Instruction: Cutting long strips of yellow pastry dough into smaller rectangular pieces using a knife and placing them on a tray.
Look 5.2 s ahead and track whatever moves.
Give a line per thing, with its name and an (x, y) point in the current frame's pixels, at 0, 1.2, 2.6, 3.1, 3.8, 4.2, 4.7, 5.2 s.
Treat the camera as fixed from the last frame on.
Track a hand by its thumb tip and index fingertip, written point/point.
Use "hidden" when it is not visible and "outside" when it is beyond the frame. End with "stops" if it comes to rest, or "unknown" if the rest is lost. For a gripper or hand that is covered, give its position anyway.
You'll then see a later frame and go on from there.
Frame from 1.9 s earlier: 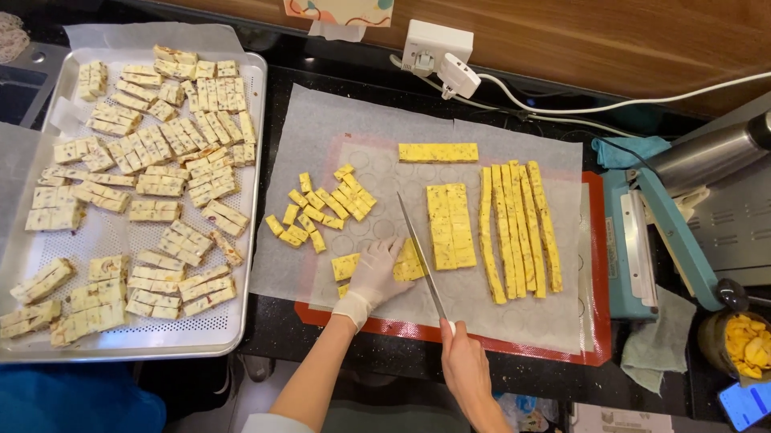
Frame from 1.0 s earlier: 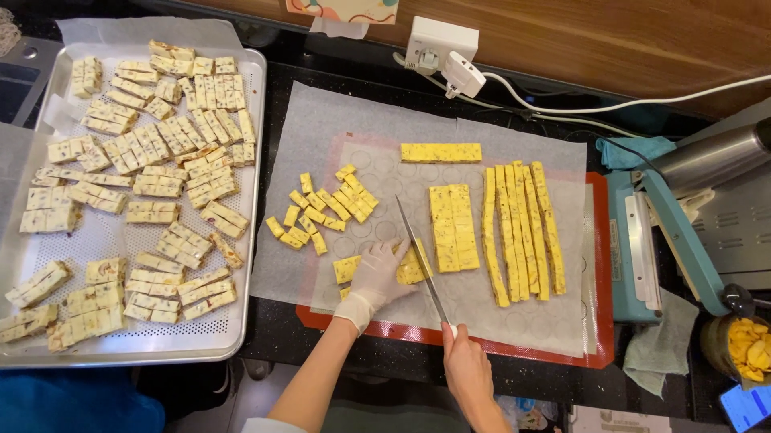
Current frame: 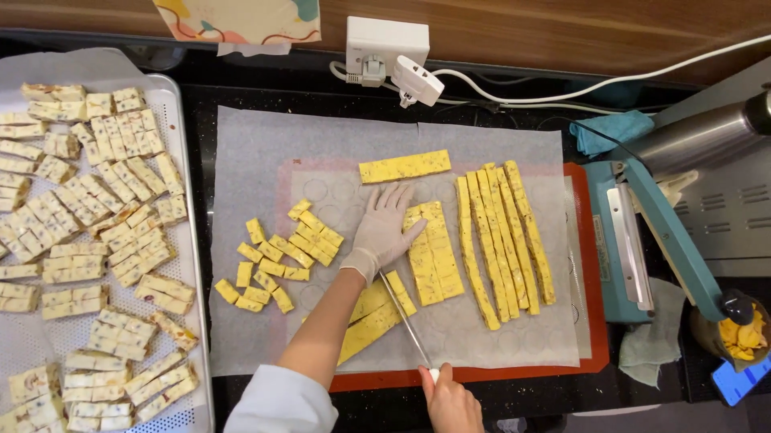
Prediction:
left hand: (426, 220)/(413, 185) (403, 333)/(374, 280) (390, 334)/(368, 275) (391, 323)/(371, 273) (423, 226)/(408, 187) (421, 224)/(407, 186) (428, 225)/(415, 187) (384, 350)/(359, 280)

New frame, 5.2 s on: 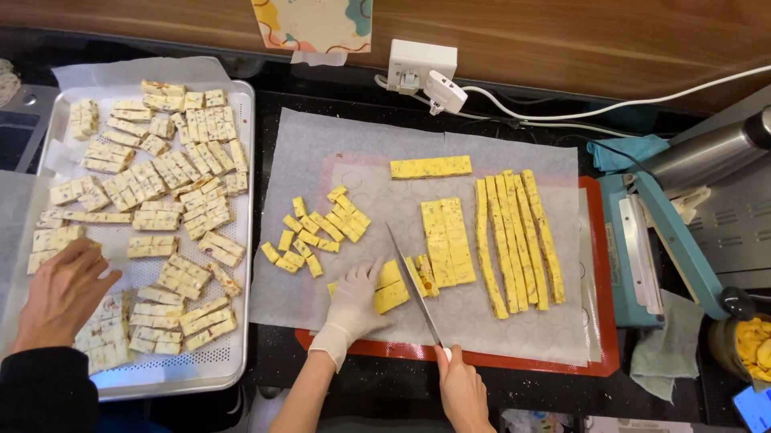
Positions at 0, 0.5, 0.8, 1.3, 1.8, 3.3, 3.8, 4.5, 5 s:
long knife with white handle: (417, 292) (410, 300) (408, 302) (411, 311) (413, 318) (418, 331) (423, 320) (449, 284) (462, 288)
left hand: (398, 321)/(382, 256) (401, 311)/(384, 259) (400, 308)/(385, 260) (433, 225)/(424, 197) (435, 226)/(426, 193) (421, 318)/(400, 290) (421, 271)/(420, 247) (422, 299)/(408, 266) (407, 302)/(406, 287)
right hand: (436, 351)/(447, 360) (435, 363)/(442, 381) (432, 364)/(442, 380) (426, 366)/(439, 382) (425, 373)/(444, 390) (422, 366)/(436, 380) (431, 365)/(442, 381) (474, 352)/(465, 375) (492, 353)/(483, 377)

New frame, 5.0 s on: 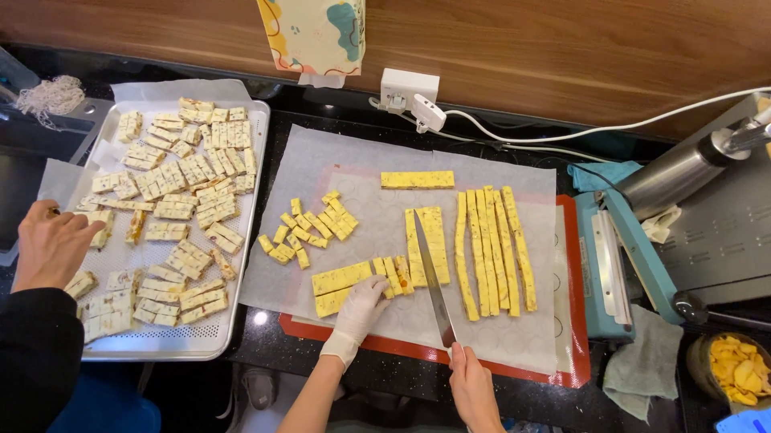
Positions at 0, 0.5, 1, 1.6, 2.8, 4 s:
long knife with white handle: (434, 284) (396, 290) (378, 299) (376, 300) (384, 324) (383, 312)
left hand: (387, 301)/(387, 286) (361, 310)/(348, 255) (356, 313)/(353, 262) (359, 307)/(357, 261) (405, 233)/(407, 208) (374, 284)/(371, 259)
right hand: (456, 345)/(448, 370) (418, 350)/(414, 373) (394, 356)/(404, 378) (393, 357)/(404, 378) (393, 376)/(414, 381) (397, 358)/(405, 377)

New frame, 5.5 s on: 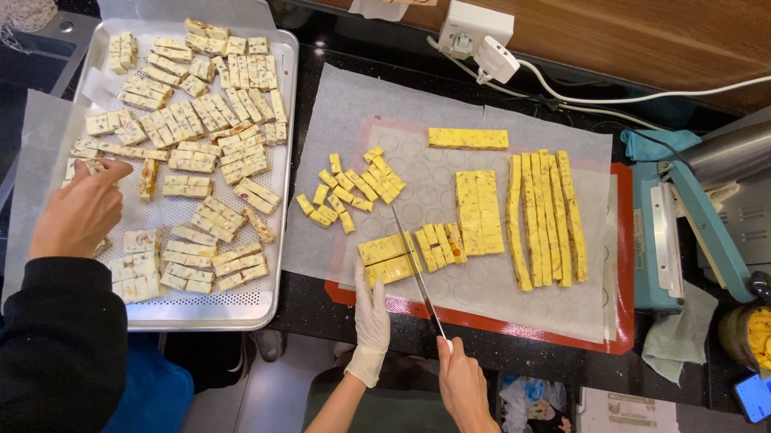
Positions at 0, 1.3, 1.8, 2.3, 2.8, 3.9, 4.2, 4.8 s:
long knife with white handle: (419, 277) (417, 294) (423, 292) (428, 284) (420, 289) (418, 299) stops
left hand: (377, 281)/(356, 260) (454, 216)/(453, 184) (417, 192)/(421, 182) (409, 281)/(389, 233) (403, 282)/(389, 240) (447, 219)/(444, 184) stops

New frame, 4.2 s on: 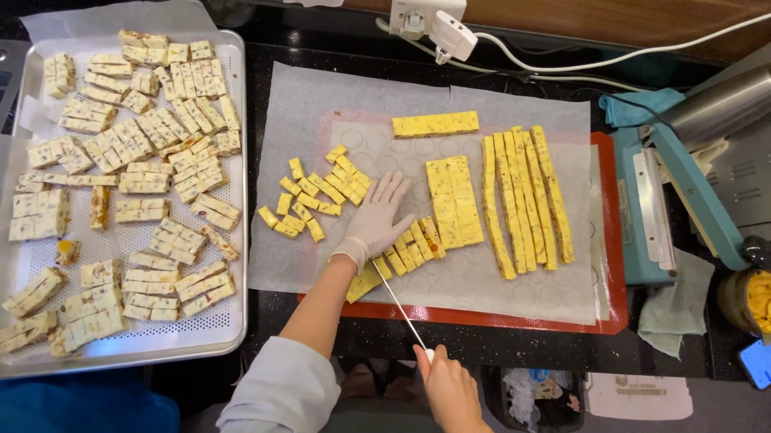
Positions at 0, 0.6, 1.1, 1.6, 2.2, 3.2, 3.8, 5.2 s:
long knife with white handle: (395, 298) (398, 299) (389, 232) (377, 255) (391, 261) (370, 280) (379, 293) (380, 291)
pair of yellow dough strips: (364, 279) (364, 279) (352, 285) (350, 283) (352, 284) (350, 283) (352, 293) (352, 293)
left hand: (414, 215)/(410, 178) (416, 211)/(411, 177) (362, 284)/(335, 241) (367, 302)/(339, 250) (372, 309)/(342, 248) (370, 296)/(355, 252) (414, 221)/(400, 183) (338, 218)/(333, 202)
right hand: (415, 352)/(436, 370) (423, 345)/(435, 365) (411, 303)/(424, 314) (402, 315)/(421, 333) (420, 319)/(426, 334) (398, 337)/(411, 354) (392, 332)/(410, 353) (409, 352)/(421, 377)

